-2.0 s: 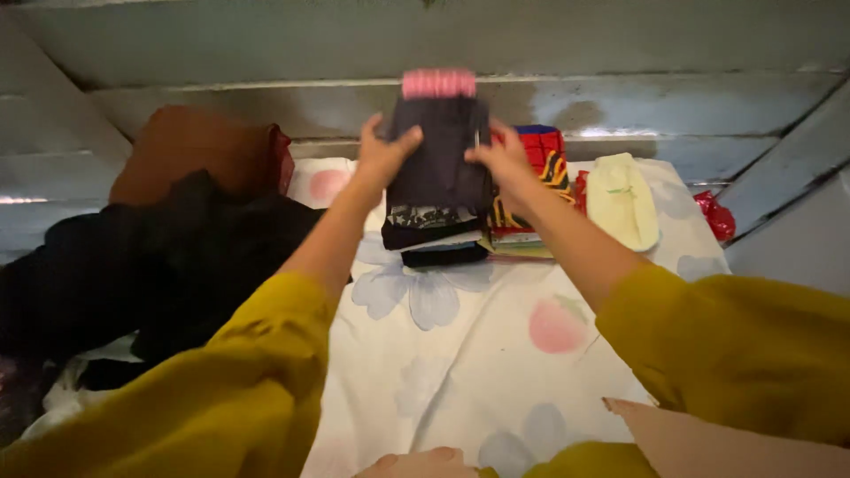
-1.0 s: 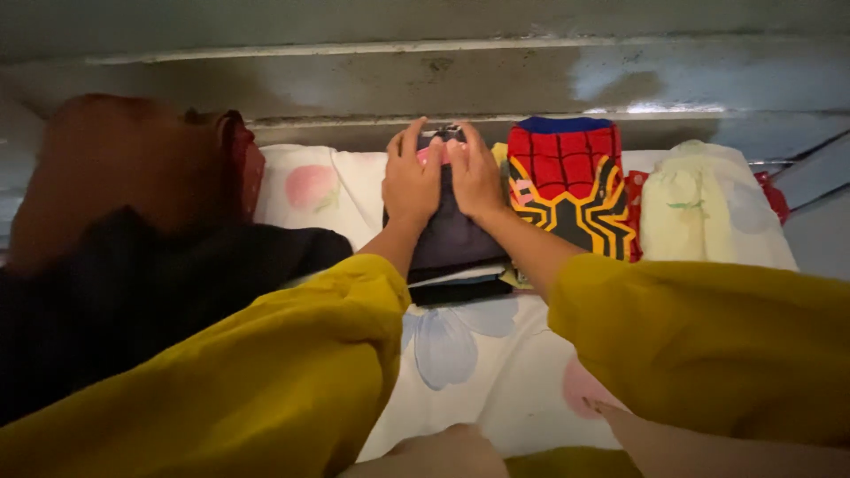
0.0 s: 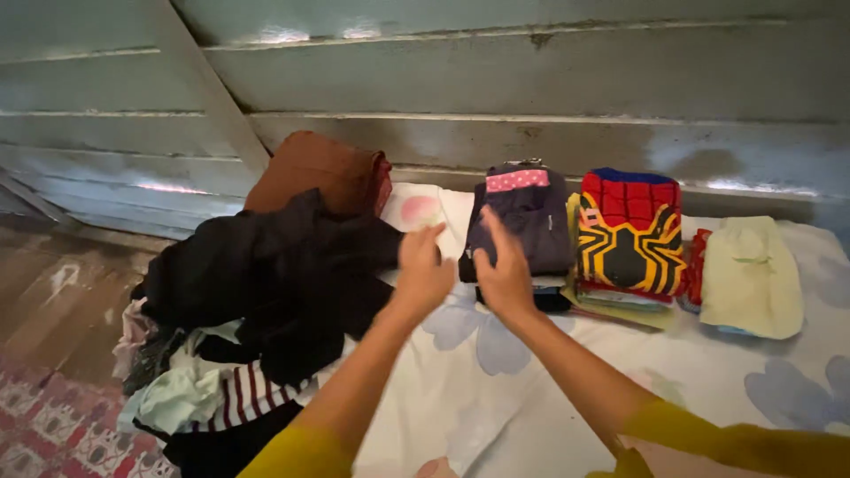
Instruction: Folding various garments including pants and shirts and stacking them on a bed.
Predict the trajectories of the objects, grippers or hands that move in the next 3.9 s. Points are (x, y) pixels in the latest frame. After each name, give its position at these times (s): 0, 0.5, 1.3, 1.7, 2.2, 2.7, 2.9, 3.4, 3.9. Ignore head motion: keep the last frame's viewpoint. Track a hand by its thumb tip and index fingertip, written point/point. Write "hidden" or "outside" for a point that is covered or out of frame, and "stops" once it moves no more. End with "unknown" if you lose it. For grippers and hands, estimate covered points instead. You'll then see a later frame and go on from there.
black floral shorts: hidden hidden (130, 313) (57, 273) (228, 291) (343, 434) (415, 454) (657, 443) outside
pale pink garment: (133, 335) (133, 335) (83, 327) (175, 347) (163, 368) stops
left hand: (448, 258)/(440, 224) (160, 318)/(157, 281) (56, 312)/(82, 307) (150, 305)/(165, 298) (158, 257)/(200, 229) (301, 265)/(343, 280) (397, 347)/(442, 336) (558, 335)/(594, 335) (770, 407)/(726, 385)
right hand: (477, 246)/(486, 205) (191, 318)/(173, 292) (150, 273)/(140, 267) (49, 155)/(24, 163) (272, 204)/(250, 207) (349, 343)/(348, 327) (473, 322)/(443, 328) (795, 445)/(771, 406) outside

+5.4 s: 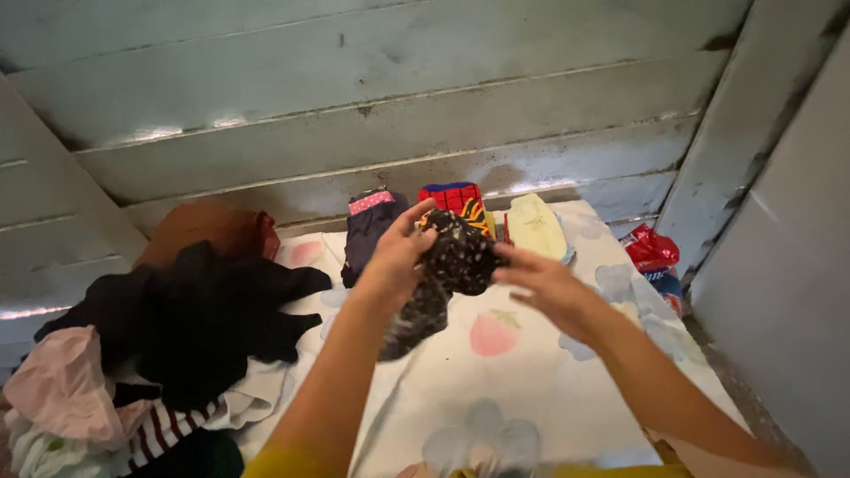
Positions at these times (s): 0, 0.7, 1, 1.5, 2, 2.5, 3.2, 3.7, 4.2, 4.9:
black floral shorts: (445, 272) (434, 461) (505, 468) (540, 466) outside outside (355, 358) (368, 372) (412, 425) (375, 390)
left hand: (428, 229)/(431, 207) (558, 426)/(524, 433) (630, 458)/(604, 438) (627, 418)/(617, 420) (721, 449)/(686, 436) (676, 415)/(659, 419) (318, 356)/(312, 340) (347, 339)/(347, 323) (409, 410)/(412, 389) (408, 362)/(399, 323)
right hand: (510, 266)/(504, 244) (595, 388)/(597, 374) (627, 436)/(604, 407) (637, 410)/(635, 399) (691, 420)/(688, 404) (644, 356)/(633, 345) (453, 365)/(446, 337) (470, 439)/(444, 403) outside/(456, 445) (386, 404)/(373, 407)

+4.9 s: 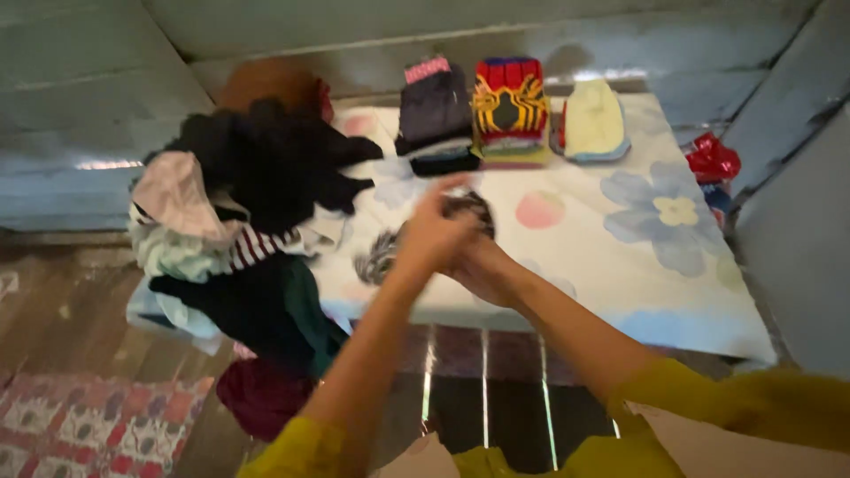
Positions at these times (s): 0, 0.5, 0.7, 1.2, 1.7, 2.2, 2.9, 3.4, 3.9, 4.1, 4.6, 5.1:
black floral shorts: (432, 232) (462, 186) (446, 165) (348, 128) (474, 142) (543, 142) (534, 129) (585, 96) (495, 195) (491, 212) (499, 235) (504, 232)
left hand: (465, 212)/(459, 179) (464, 167)/(497, 133) (402, 113)/(418, 78) (384, 80)/(397, 71) (457, 82)/(472, 88) (483, 136)/(475, 124) (502, 109)/(492, 106) (529, 77)/(537, 59) (447, 222)/(443, 219) (467, 244)/(442, 245) (471, 273)/(451, 267) (467, 228)/(471, 223)
right hand: (439, 248)/(426, 249) (484, 169)/(466, 138) (439, 149)/(415, 141) (492, 83)/(491, 85) (492, 69)/(484, 63) (568, 104)/(569, 108) (592, 93)/(590, 88) (624, 79)/(622, 48) (473, 251)/(461, 238) (528, 238)/(541, 234) (558, 274)/(580, 279) (553, 232)/(556, 232)

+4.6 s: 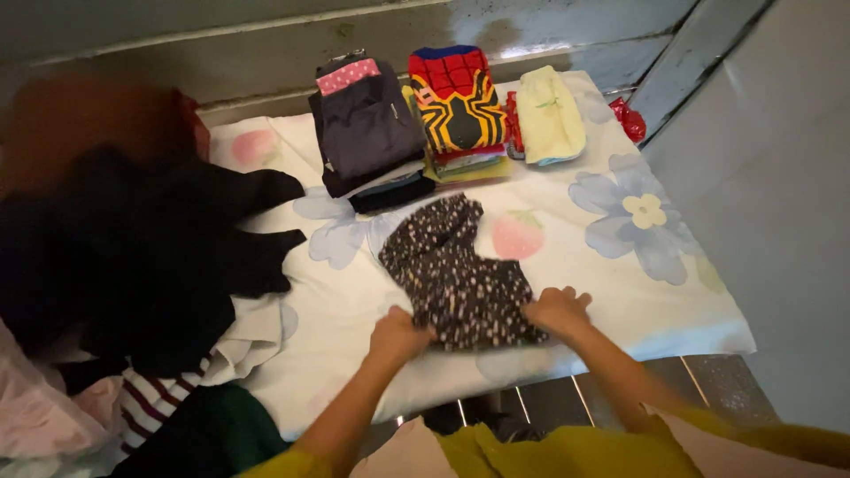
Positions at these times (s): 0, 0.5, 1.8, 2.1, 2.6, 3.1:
left hand: (433, 334)/(405, 326) (420, 289)/(422, 280) (381, 254)/(358, 256) (389, 245)/(359, 252) (380, 255)/(342, 255) (445, 359)/(451, 325)
right hand: (521, 307)/(542, 304) (512, 267)/(512, 263) (476, 181)/(471, 170) (452, 201)/(457, 206) (448, 191)/(460, 185) (507, 285)/(507, 282)

